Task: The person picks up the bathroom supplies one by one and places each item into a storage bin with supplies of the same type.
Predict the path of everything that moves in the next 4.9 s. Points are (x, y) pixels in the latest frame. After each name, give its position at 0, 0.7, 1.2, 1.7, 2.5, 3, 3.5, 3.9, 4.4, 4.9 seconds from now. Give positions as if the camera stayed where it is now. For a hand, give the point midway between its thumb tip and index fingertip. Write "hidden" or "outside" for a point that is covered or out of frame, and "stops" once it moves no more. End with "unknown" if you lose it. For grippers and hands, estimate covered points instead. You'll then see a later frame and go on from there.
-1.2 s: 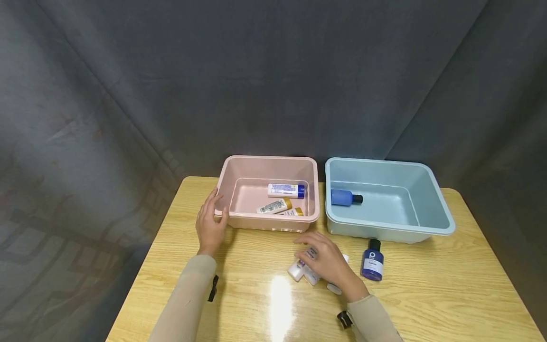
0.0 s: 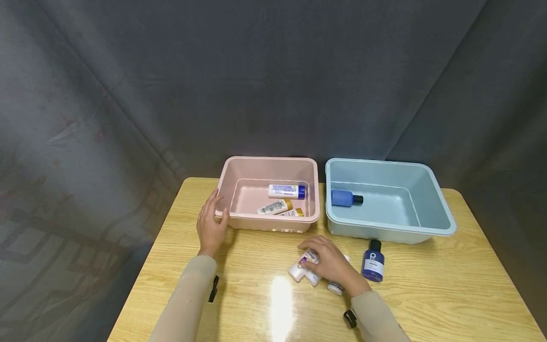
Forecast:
white bottle with purple label: (303, 265) (303, 265) (302, 265) (302, 266) (301, 265) (301, 260) (302, 258) (301, 258) (299, 254) (297, 250)

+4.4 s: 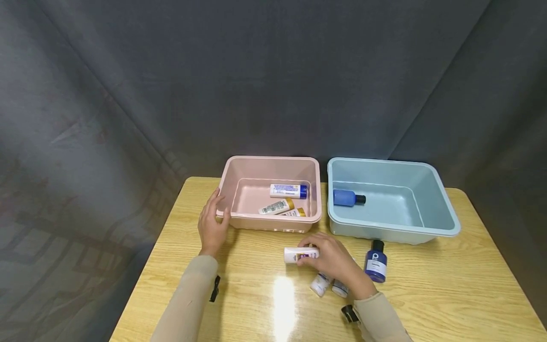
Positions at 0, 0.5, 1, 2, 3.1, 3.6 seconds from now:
white bottle with purple label: (301, 255) (299, 251) (293, 246) (288, 232) (283, 213) (280, 202)
right hand: (301, 259) (300, 255) (294, 250) (289, 235) (284, 215) (280, 205)

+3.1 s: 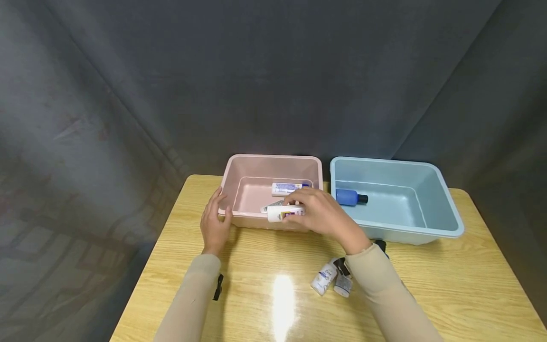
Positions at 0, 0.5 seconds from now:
white bottle with purple label: (285, 213) (282, 202)
right hand: (287, 215) (283, 205)

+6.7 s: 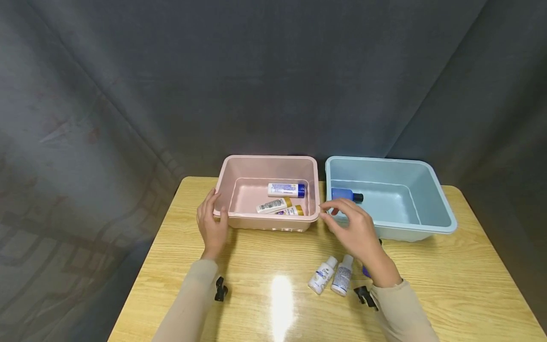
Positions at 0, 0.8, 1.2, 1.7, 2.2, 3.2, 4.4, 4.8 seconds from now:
left hand: (223, 201) (230, 193) (259, 194) (293, 195) (315, 198) (343, 202) stops
right hand: (325, 213) (349, 229) (358, 237) (362, 241) (371, 249) (364, 262) (338, 277) (333, 281)

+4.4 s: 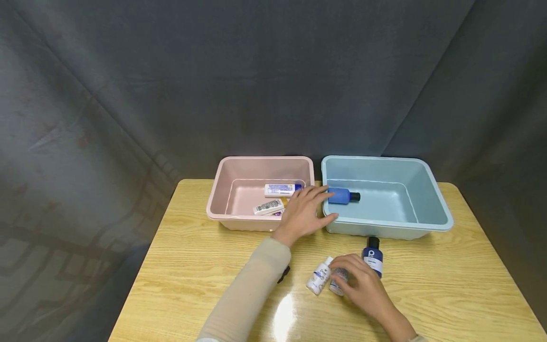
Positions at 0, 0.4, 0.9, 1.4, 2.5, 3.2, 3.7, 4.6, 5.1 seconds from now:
small white Dove bottle: (320, 276) (320, 276) (320, 276) (320, 277) (316, 273) (316, 271) (325, 271) (344, 254) (350, 241)
right hand: (335, 278) (331, 282) (325, 284) (321, 285) (317, 277) (318, 274) (328, 275) (349, 259) (356, 245)

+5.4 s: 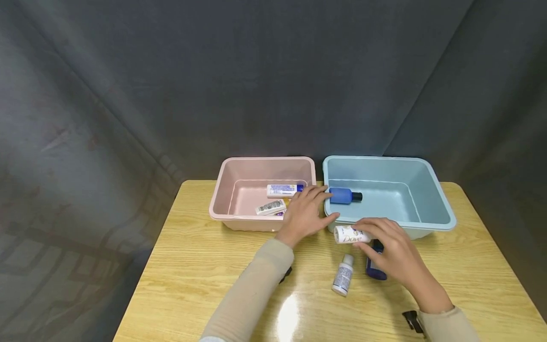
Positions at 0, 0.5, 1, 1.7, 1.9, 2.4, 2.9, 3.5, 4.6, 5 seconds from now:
small white Dove bottle: (353, 234) (357, 222) (356, 211) (357, 204) (357, 206) (356, 206) (354, 207) (363, 211) stops
right hand: (361, 239) (364, 226) (360, 214) (363, 209) (363, 209) (362, 208) (361, 208) (362, 210) (362, 235) (361, 249)

